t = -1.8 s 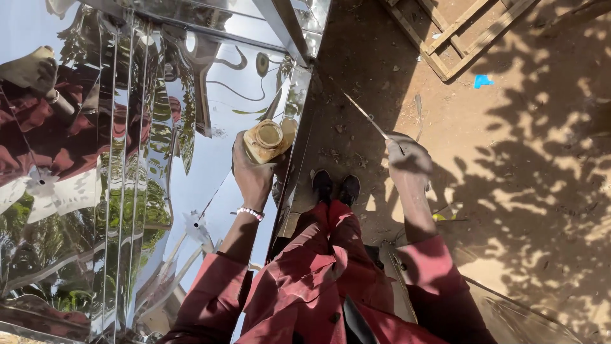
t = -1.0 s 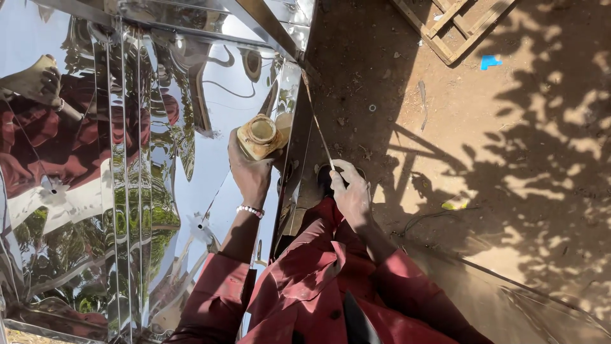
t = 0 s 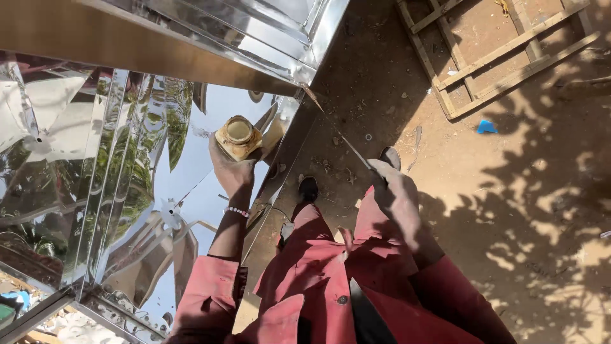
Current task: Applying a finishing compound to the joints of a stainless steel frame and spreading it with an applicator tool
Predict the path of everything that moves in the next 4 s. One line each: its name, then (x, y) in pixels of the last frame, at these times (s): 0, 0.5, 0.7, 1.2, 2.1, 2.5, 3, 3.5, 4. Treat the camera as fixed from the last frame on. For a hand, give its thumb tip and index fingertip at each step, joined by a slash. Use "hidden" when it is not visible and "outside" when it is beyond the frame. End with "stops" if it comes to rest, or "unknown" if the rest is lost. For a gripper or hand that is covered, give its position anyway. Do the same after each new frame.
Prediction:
stained open plastic jar: (239, 138) (250, 160) (252, 167) (253, 170) (221, 153) (195, 150) (186, 141) (136, 107) (126, 183)
long hooked metal applicator with swab tip: (349, 145) (367, 104) (366, 92) (375, 88) (331, 158) (277, 193) (274, 212) (242, 221) (198, 162)
left hand: (262, 153)/(219, 134) (281, 160)/(226, 159) (282, 157)/(227, 162) (281, 164)/(229, 175) (250, 163)/(199, 150) (221, 174)/(178, 147) (211, 171)/(176, 128) (157, 135)/(128, 89) (110, 208)/(144, 165)
right hand: (373, 179)/(368, 166) (409, 116)/(396, 111) (406, 97)/(392, 94) (417, 93)/(403, 87) (377, 203)/(376, 192) (293, 231)/(294, 225) (286, 257)/(283, 255) (241, 246)/(243, 235) (203, 202)/(201, 201)

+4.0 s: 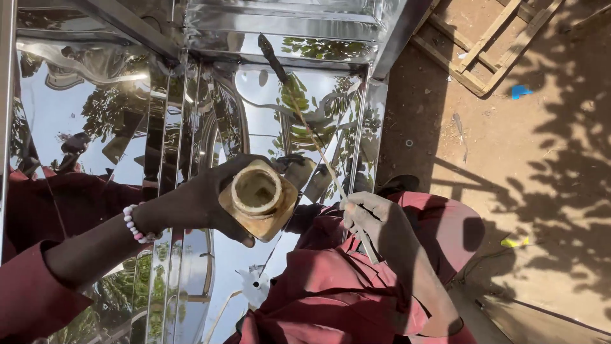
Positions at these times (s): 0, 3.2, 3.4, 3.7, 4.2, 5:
stained open plastic jar: (259, 201) hidden (229, 132) (233, 119) (232, 116) (344, 154)
long hooked metal applicator with swab tip: (323, 158) hidden (196, 52) (197, 45) (194, 40) (285, 62)
right hand: (349, 207)/(339, 210) (319, 99)/(329, 98) (312, 106)/(320, 100) (311, 106)/(319, 100) (318, 98)/(327, 102) (220, 80)/(212, 64)

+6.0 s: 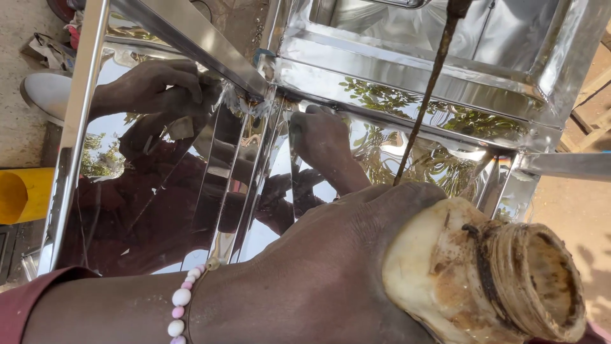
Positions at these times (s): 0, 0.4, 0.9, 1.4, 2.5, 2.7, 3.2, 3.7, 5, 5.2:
stained open plastic jar: (479, 273) (480, 276) (429, 253) (425, 333) (423, 340) (426, 338) (427, 334) (433, 340) (425, 337) (425, 334)
long hooked metal applicator with swab tip: (416, 129) (421, 133) (391, 153) (399, 226) (498, 297) (490, 294) (485, 287) (485, 292) outside outside
left hand: (182, 87)/(206, 90) (296, 207)/(336, 141) outside/(416, 184) outside/(451, 292) outside/(448, 278) outside/(450, 276) outside/(448, 279) outside/(455, 283) outside/(454, 286) outside/(449, 281)
right hand: (302, 132)/(290, 125) (334, 141)/(325, 128) (351, 212)/(341, 212) (405, 289)/(391, 293) (485, 334)/(476, 338) (476, 323)/(476, 337) (471, 309)/(474, 336) (476, 319)/(477, 335) outside outside

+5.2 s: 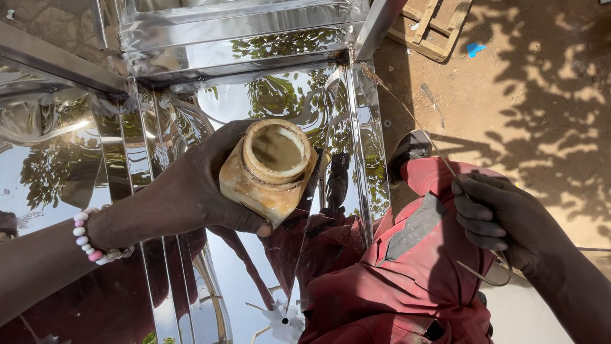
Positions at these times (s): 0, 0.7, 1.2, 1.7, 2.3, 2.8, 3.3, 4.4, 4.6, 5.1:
stained open plastic jar: (268, 171) (273, 172) (266, 163) (262, 159) (259, 150) (258, 147) (226, 113) (211, 115) (211, 117) (206, 105)
long hooked metal applicator with swab tip: (441, 156) (409, 144) (359, 129) (361, 120) (359, 117) (351, 125) (353, 124) (330, 122) (327, 123) (345, 148)
left hand: (267, 235)/(280, 131) (269, 233)/(281, 127) (265, 225)/(275, 122) (262, 224)/(269, 118) (264, 215)/(264, 110) (263, 207)/(266, 108) (242, 165)/(232, 69) (236, 167)/(209, 68) (238, 171)/(211, 70) (232, 158)/(200, 53)
right hand: (459, 182)/(458, 193) (423, 172)/(428, 183) (366, 140)/(369, 157) (368, 132)/(357, 142) (360, 130)/(358, 146) (350, 128)/(349, 149) (351, 124)/(340, 129) (333, 109)/(324, 112) (334, 110)/(324, 115) (343, 161)/(330, 154)

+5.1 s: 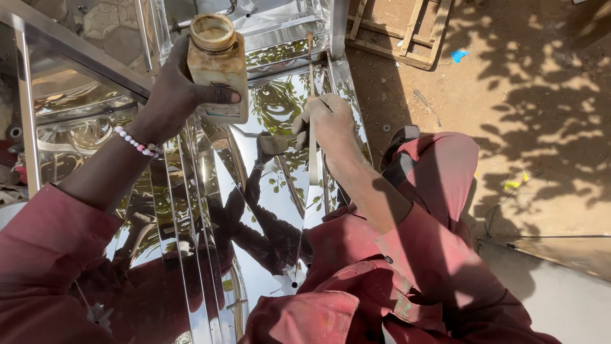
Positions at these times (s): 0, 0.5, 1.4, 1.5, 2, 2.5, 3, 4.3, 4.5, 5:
stained open plastic jar: (218, 68) (173, 37) (224, 61) (229, 65) (227, 54) (216, 48) (224, 50) (230, 51) stops
long hooked metal applicator with swab tip: (312, 96) (325, 91) (284, 100) (285, 103) (339, 118) (353, 109) (341, 99) (319, 94) (319, 94) (318, 106)
left hand: (234, 100)/(214, 38) (196, 74)/(154, 9) (230, 90)/(220, 32) (232, 92)/(223, 34) (228, 91)/(209, 27) (226, 85)/(199, 24) (237, 87)/(208, 23) (240, 86)/(211, 20) (240, 85)/(214, 22) (242, 88)/(220, 25)
right hand: (311, 104)/(303, 103) (347, 114)/(355, 131) (298, 111)/(293, 124) (295, 110)/(291, 123) (361, 136)/(360, 143) (366, 120)/(362, 128) (344, 107)/(340, 118) (327, 105)/(317, 109) (322, 112)/(321, 111) (326, 124)/(315, 124)

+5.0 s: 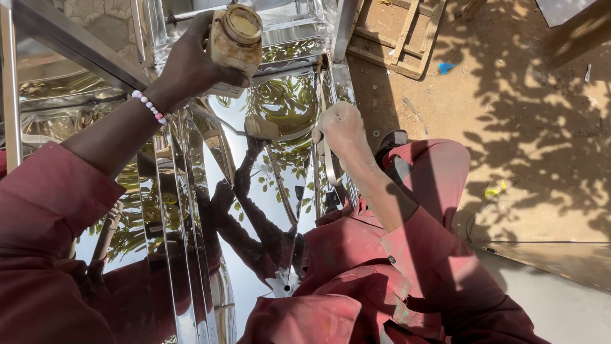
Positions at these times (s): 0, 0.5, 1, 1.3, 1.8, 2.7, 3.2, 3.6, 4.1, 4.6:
long hooked metal applicator with swab tip: (324, 108) (321, 101) (323, 101) (321, 106) (326, 118) (313, 127) (321, 132) (317, 133) (321, 122) (335, 101)
right hand: (331, 127)/(320, 127) (327, 120)/(325, 128) (328, 121)/(320, 130) (326, 129)/(321, 141) (330, 136)/(332, 141) (317, 147)/(312, 141) (321, 154)/(316, 147) (318, 153)/(313, 149) (323, 134)/(318, 133) (334, 116)/(326, 107)

